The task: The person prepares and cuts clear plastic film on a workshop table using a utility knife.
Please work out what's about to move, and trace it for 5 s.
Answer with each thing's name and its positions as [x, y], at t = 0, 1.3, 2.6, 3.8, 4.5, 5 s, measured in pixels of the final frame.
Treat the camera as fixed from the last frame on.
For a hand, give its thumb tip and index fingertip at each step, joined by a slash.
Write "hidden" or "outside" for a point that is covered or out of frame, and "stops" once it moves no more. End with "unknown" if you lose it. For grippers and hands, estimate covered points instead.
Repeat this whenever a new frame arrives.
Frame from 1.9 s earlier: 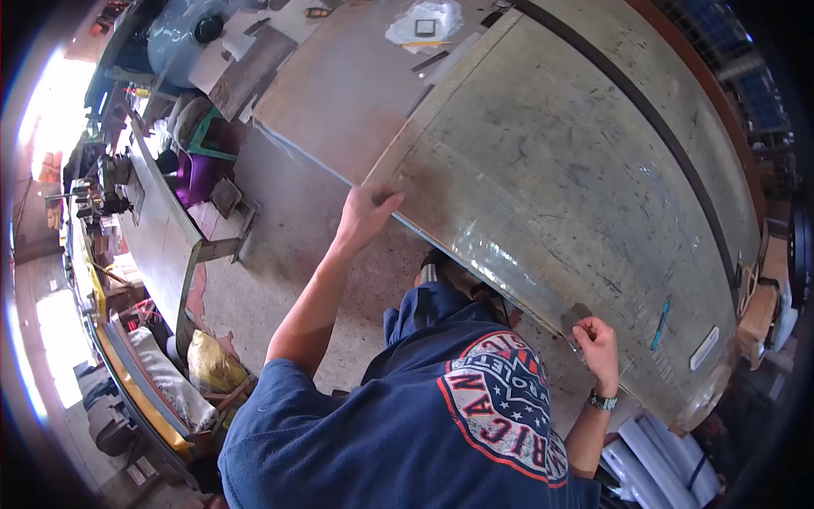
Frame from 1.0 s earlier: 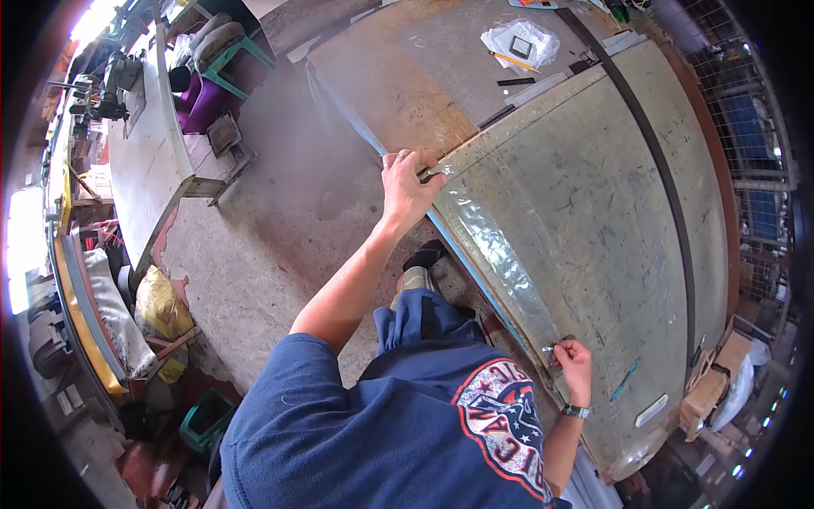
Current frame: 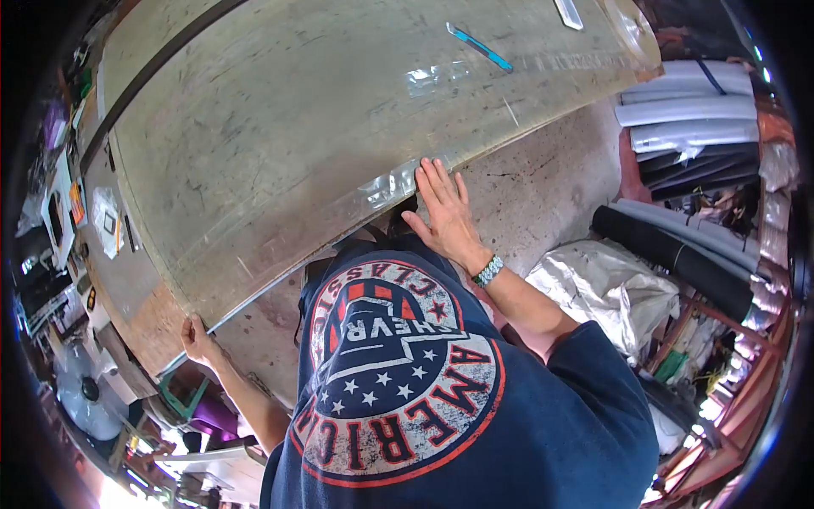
clear plastic film strip: [324, 227] [316, 228] [299, 223] [311, 39] [287, 30] [287, 30]
clear plastic film strip: hidden hidden hidden [421, 70] [450, 68] [513, 85]
left hand: [193, 314]/[190, 317] [193, 318]/[189, 319] [150, 283]/[145, 278] [131, 142]/[130, 148] [419, 89]/[407, 71] [459, 123]/[450, 119]
right hand: [409, 214]/[422, 169] [402, 218]/[412, 171] [405, 162]/[408, 145] outside [513, 73]/[517, 61] [498, 52]/[501, 46]

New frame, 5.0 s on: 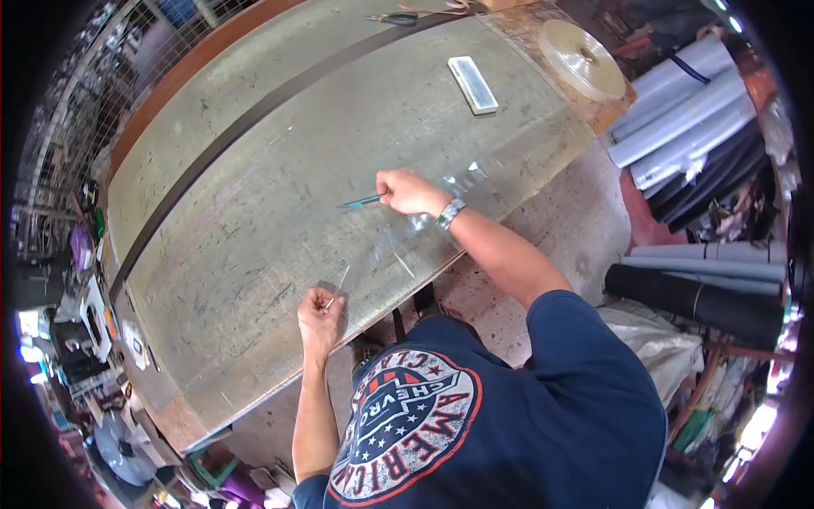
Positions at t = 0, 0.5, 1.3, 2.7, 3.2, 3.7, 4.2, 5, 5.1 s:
blue utility knife: [368, 201] [395, 152] stops
clear plastic film strip: [394, 239] [387, 281] [375, 283] [321, 345] [241, 405] [222, 412] [218, 412] [251, 387] [259, 383]
left hand: [341, 300]/[334, 297] [344, 325]/[324, 309] [327, 316]/[334, 320] [269, 388]/[270, 385] [214, 421]/[221, 420] [201, 425]/[206, 427] [204, 426]/[201, 428] [207, 422]/[204, 421] [206, 423]/[203, 421]
right hand: [382, 200]/[385, 192] [396, 192]/[394, 177] [419, 267]/[420, 259] [363, 318]/[377, 315] [271, 376]/[282, 376] [243, 390]/[252, 389] [242, 393]/[247, 392] [316, 351]/[327, 342] [347, 330]/[363, 322]

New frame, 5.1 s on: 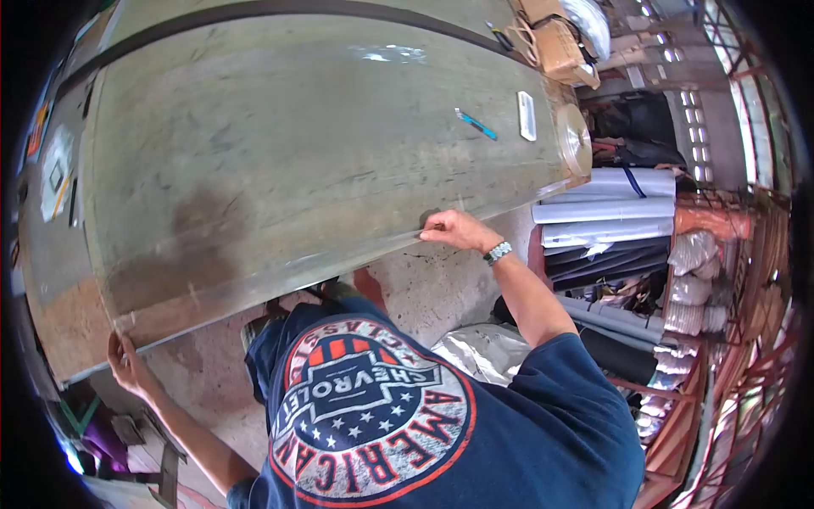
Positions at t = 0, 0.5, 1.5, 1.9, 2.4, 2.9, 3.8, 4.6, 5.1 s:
clear plastic film strip: [273, 277] [295, 268] [197, 309] [185, 310] [181, 308] [188, 304] [294, 268] [313, 262] [326, 253]
right hand: [423, 238]/[432, 236] [420, 236]/[425, 238] [324, 266]/[330, 266] [335, 270]/[335, 263] [334, 267]/[337, 261] [350, 264]/[352, 257] [429, 229]/[436, 230] [441, 221]/[454, 220] [454, 212]/[467, 212]

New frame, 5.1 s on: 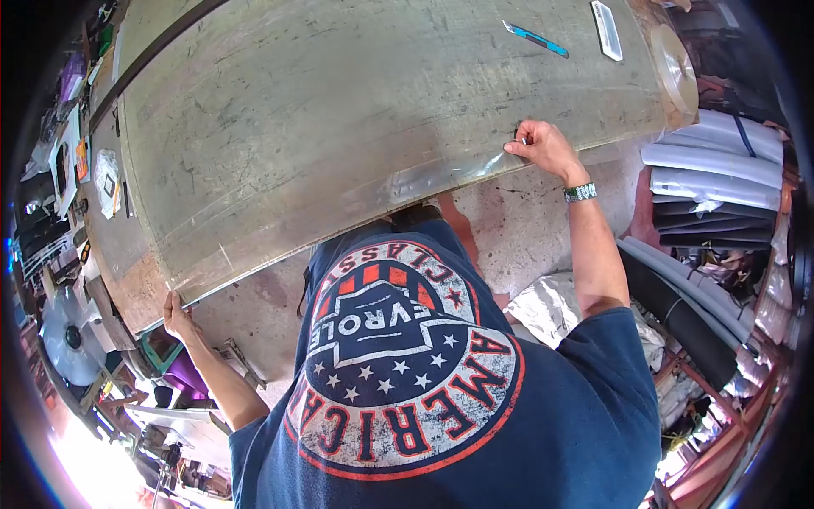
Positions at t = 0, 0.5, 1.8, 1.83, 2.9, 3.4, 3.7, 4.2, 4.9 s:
blue utility knife: [537, 39] [537, 39] [537, 39] [537, 39] [545, 59] [551, 87] [504, 177] [484, 200] [475, 194]
left hand: [173, 293]/[172, 291] [173, 290]/[172, 290] [437, 185]/[437, 175] [438, 183]/[438, 174] [438, 181]/[439, 172] stops
right hand: [506, 148]/[526, 147] [508, 146]/[524, 135] [510, 145]/[526, 129] [510, 146]/[526, 131] [571, 55]/[572, 53] [540, 69]/[520, 89] [505, 166]/[481, 159] [478, 191]/[470, 177] [463, 186]/[460, 178]

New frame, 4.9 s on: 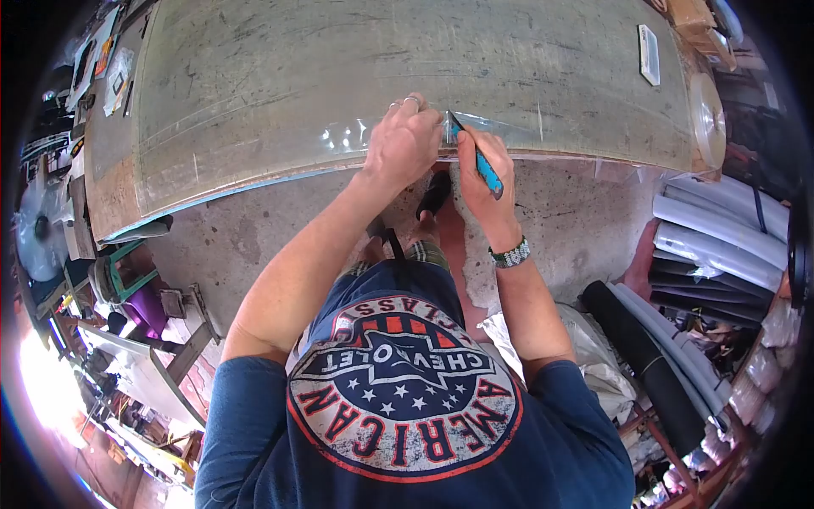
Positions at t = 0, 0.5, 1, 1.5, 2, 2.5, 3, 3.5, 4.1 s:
blue utility knife: [477, 157] [476, 150] [490, 208] [558, 58] [538, 69] stops
clear plastic film strip: [320, 143] [282, 150] [263, 156] [292, 151] [274, 144] [261, 114] [300, 48] [307, 29] outside
left hand: [438, 131]/[438, 119] [436, 116]/[454, 115] [423, 113]/[452, 116] [420, 90]/[448, 84] [392, 92]/[369, 63] [377, 90]/[370, 83] [314, 10]/[311, 2] outside [203, 24]/[202, 24]
right hand: [465, 138]/[463, 130] [460, 134]/[460, 130] [474, 190]/[475, 199] [573, 54]/[544, 42] [542, 54]/[512, 60] [418, 72]/[423, 51] outside outside outside

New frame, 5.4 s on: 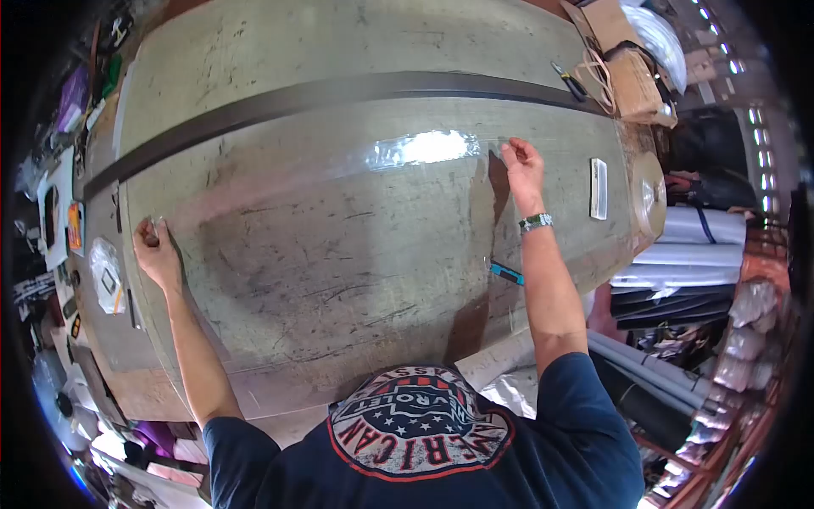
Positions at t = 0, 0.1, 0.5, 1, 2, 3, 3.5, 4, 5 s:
blue utility knife: [507, 272] [507, 272] [506, 270] [510, 272] [539, 261] [463, 332] [462, 334] [473, 373] [544, 195]
clear plastic film strip: [480, 311] [480, 311] [480, 311] [509, 298] [475, 321] [435, 318] [431, 317] [439, 314] [501, 295]
left hand: [161, 221]/[146, 219] [155, 223]/[140, 221] [260, 284]/[238, 275] [456, 312]/[453, 302] [432, 324]/[422, 311] [434, 313]/[446, 308] [431, 309]/[445, 305] [421, 314]/[445, 309] [466, 355]/[460, 356]
right hand: [504, 145]/[509, 139] [520, 158]/[523, 152] [535, 273]/[541, 260] [536, 287]/[541, 281] [537, 257]/[523, 259] [462, 336]/[459, 327] [458, 335]/[457, 326] [466, 374]/[462, 367] [546, 199]/[543, 183]

